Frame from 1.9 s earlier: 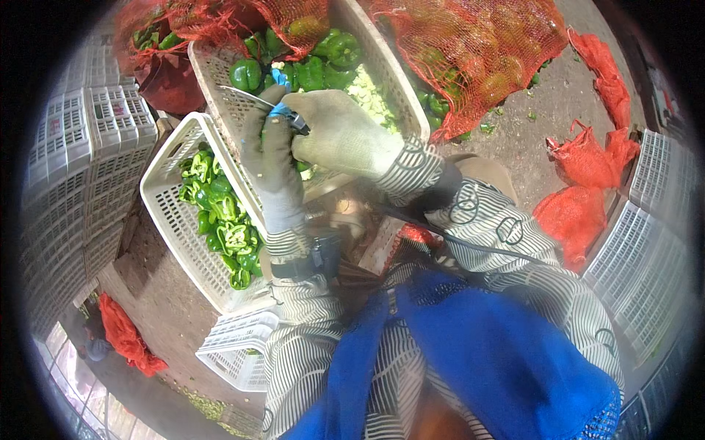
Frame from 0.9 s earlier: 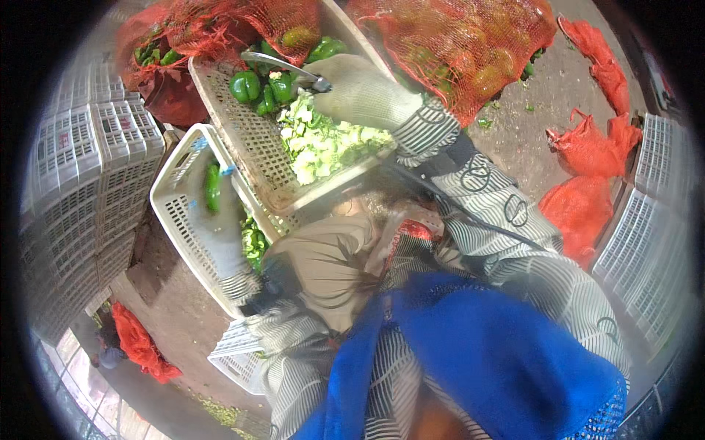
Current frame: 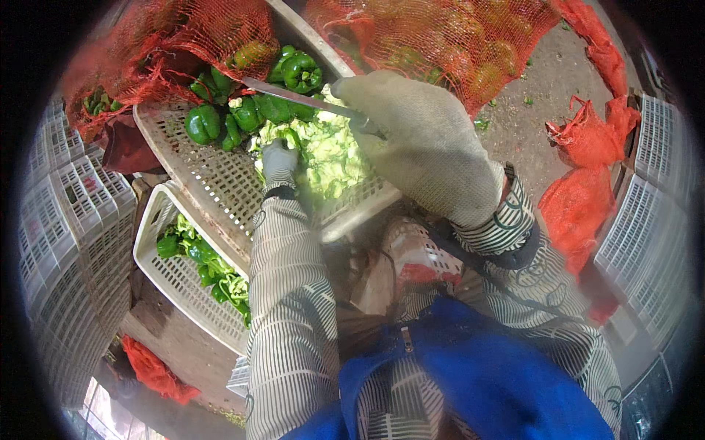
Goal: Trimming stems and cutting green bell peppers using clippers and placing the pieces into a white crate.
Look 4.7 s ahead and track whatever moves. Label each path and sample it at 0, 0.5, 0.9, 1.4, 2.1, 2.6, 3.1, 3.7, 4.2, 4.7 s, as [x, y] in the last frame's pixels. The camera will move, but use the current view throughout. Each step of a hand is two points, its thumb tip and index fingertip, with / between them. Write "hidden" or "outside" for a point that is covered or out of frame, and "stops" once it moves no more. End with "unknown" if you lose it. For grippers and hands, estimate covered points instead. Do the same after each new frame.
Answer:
curved knife: [314, 102] [301, 97] [286, 71] [241, 198] [249, 148] [230, 187] [252, 184] [363, 51] [295, 156] [318, 232]
cut green pepper piece: [289, 137] [281, 139] outside outside [253, 396] outside hidden hidden hidden hidden
green bell pepper: [300, 71] [300, 71] [300, 71] [300, 71] [300, 71] [300, 71] [300, 71] [298, 66] [287, 223] [314, 256]
left hand: [294, 150]/[282, 147] [292, 145]/[282, 140] [278, 198]/[219, 141] [178, 211]/[211, 149] [203, 194]/[217, 166] [248, 200]/[229, 154] [165, 248]/[142, 239] [312, 84]/[295, 64] [316, 235]/[250, 183] [344, 243]/[267, 241]
right hand: [367, 122]/[347, 94] [354, 123]/[338, 91] [305, 138]/[290, 95] [272, 214]/[269, 197] [284, 177]/[277, 148] [257, 243]/[270, 225] [294, 216]/[264, 191] [394, 89]/[400, 51] [312, 220]/[307, 187] [348, 251]/[346, 237]

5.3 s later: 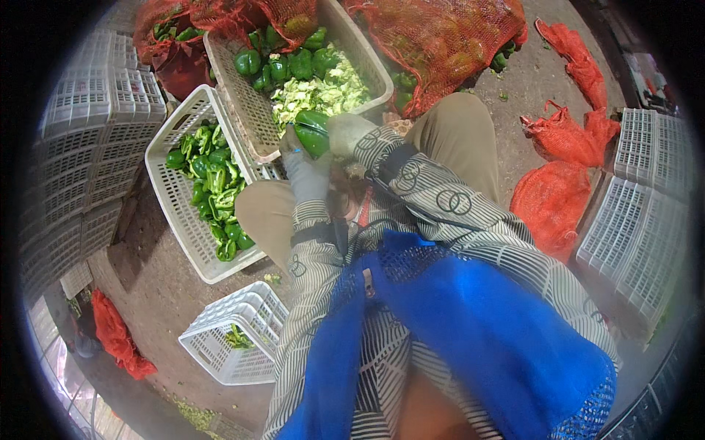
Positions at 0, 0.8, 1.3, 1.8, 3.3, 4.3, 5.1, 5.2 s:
curved knife: [314, 129] [328, 136] [320, 139] [316, 83] [332, 23] [320, 16] [301, 16] [305, 4]
green bell pepper: [313, 132] [311, 130] [308, 127] [295, 90] [315, 54] [314, 44] [315, 50] [315, 44]
left hand: [330, 152]/[288, 125] [329, 151]/[289, 130] [321, 142]/[287, 125] [278, 106]/[282, 95] [266, 84]/[247, 77] [317, 60]/[311, 56] [309, 61]/[314, 59] [287, 53]/[293, 51]
right hand: [330, 147]/[336, 139] [348, 157]/[350, 155] [333, 154]/[338, 152] [330, 115]/[343, 120] [333, 51]/[339, 60] [306, 41]/[305, 47] [306, 32]/[299, 43] [313, 25]/[303, 37]

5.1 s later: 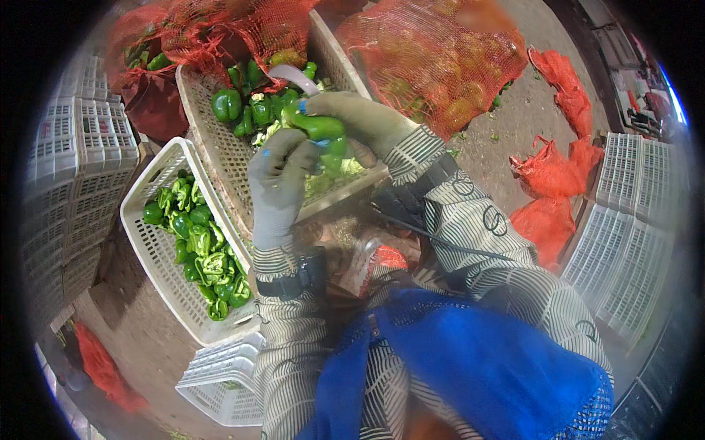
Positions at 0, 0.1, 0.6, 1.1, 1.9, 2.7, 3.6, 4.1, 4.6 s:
curved knife: [297, 77] [305, 62] [285, 69] [274, 70] [366, 55] [245, 152] [258, 112] [240, 142] [278, 79]
green bell pepper: [317, 130] [319, 124] [304, 131] [270, 167] [284, 147] [264, 155] [257, 168] [254, 169] [252, 181]
left hand: [311, 147]/[314, 139] [283, 137]/[290, 131] [273, 145]/[262, 114] [183, 193]/[160, 199] [291, 158]/[266, 146] [293, 167]/[257, 133] [213, 156]/[235, 138] [197, 159]/[234, 128] [211, 179]/[210, 157]
right hand: [305, 104]/[294, 115] [316, 99]/[302, 110] [291, 127]/[270, 113] [272, 114]/[269, 105] [352, 66]/[354, 56] [283, 174]/[267, 141] [254, 163]/[257, 156] [276, 153]/[259, 137] [276, 126]/[274, 111]

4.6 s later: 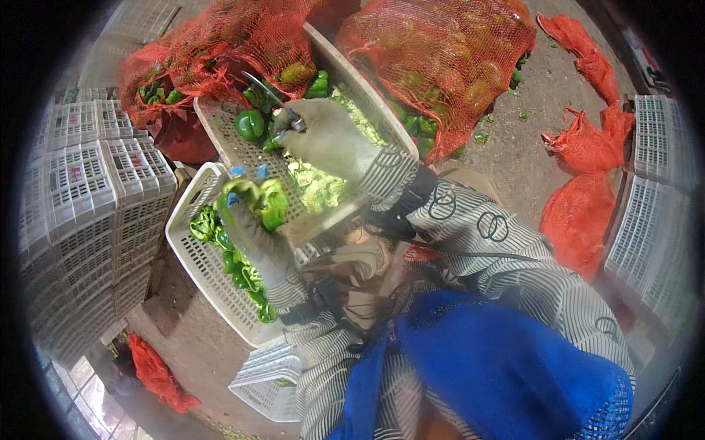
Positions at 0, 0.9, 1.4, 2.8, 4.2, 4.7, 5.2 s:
curved knife: [275, 101] [360, 58] [361, 67] [350, 211] [358, 216] [343, 192] [325, 124]
green bell pepper: [322, 110] [315, 110] [318, 130] [336, 213] [337, 206] [321, 192] [274, 158]
left hand: [233, 201]/[231, 181] [330, 117]/[315, 102] [331, 136]/[308, 132] [326, 215]/[299, 201] [331, 198]/[303, 191] [297, 186]/[307, 175] [275, 170]/[271, 155]
right hand: [283, 145]/[280, 131] [387, 77]/[378, 58] [377, 94]/[377, 83] [372, 228]/[363, 216] [368, 228]/[369, 224] [373, 205]/[371, 198] [358, 143]/[352, 143]

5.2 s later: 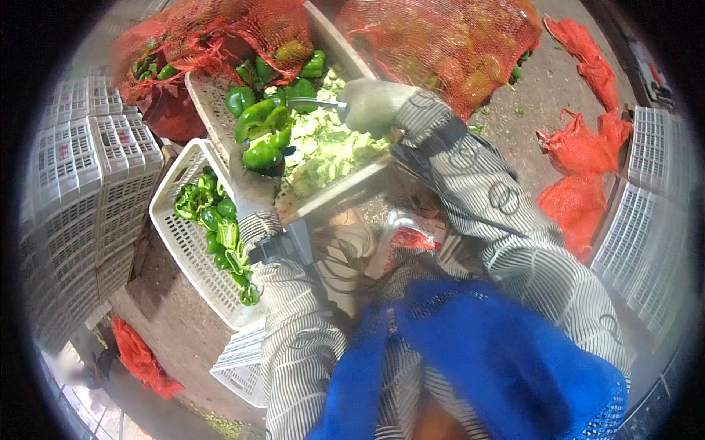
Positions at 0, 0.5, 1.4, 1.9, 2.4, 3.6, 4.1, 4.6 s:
curved knife: [319, 102] [302, 46] [235, 111] [233, 80] [211, 132] [293, 49] [381, 18] [353, 27]
green bell pepper: [264, 134] [292, 142] [244, 120] [227, 155] [227, 145] [307, 107] stops
left hand: [265, 147]/[262, 132] [261, 137]/[258, 103] [241, 133]/[231, 110] [192, 181]/[211, 138] [180, 169]/[188, 130] [152, 217]/[122, 222] [297, 106]/[287, 102] [313, 125]/[287, 118]
right hand: [351, 123]/[345, 123] [313, 71]/[316, 65] [259, 155]/[251, 124] [251, 146]/[245, 143] [233, 164]/[231, 148] [291, 87]/[285, 74] [386, 24]/[383, 13] [365, 52]/[361, 36]

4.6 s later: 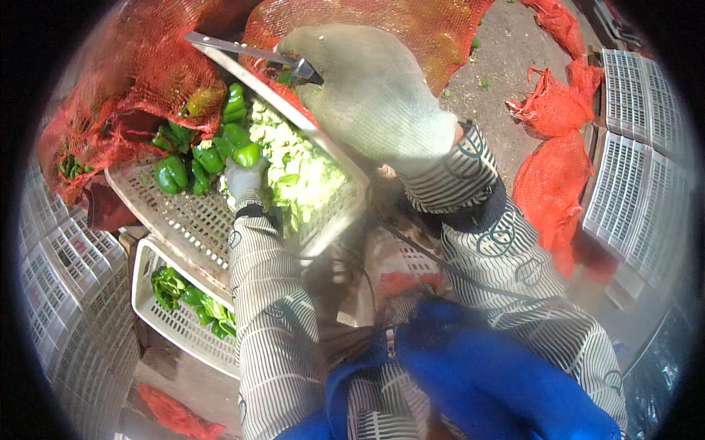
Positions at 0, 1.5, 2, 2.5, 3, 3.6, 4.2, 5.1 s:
curved knife: [264, 55] [185, 233] [160, 185] [192, 246] [224, 219] [247, 107] [279, 115] [324, 254]
green bell pepper: [248, 155] outside outside outside outside hidden hidden hidden
small round green bell pepper: [171, 174] [171, 174] [171, 174] [171, 174] [171, 174] [167, 177] [214, 191] [307, 277]
left hand: [260, 164]/[229, 162] [187, 291]/[185, 247] [162, 308]/[167, 252] [194, 288]/[164, 252] [184, 284]/[159, 265] [168, 182]/[149, 172] [211, 196]/[195, 185] [320, 274]/[254, 285]
right hand: [294, 90]/[281, 65] [230, 255]/[218, 235] [197, 260]/[193, 238] [230, 258]/[222, 228] [224, 238]/[220, 218] [279, 122]/[284, 107] [314, 129]/[309, 107] [341, 272]/[323, 250]

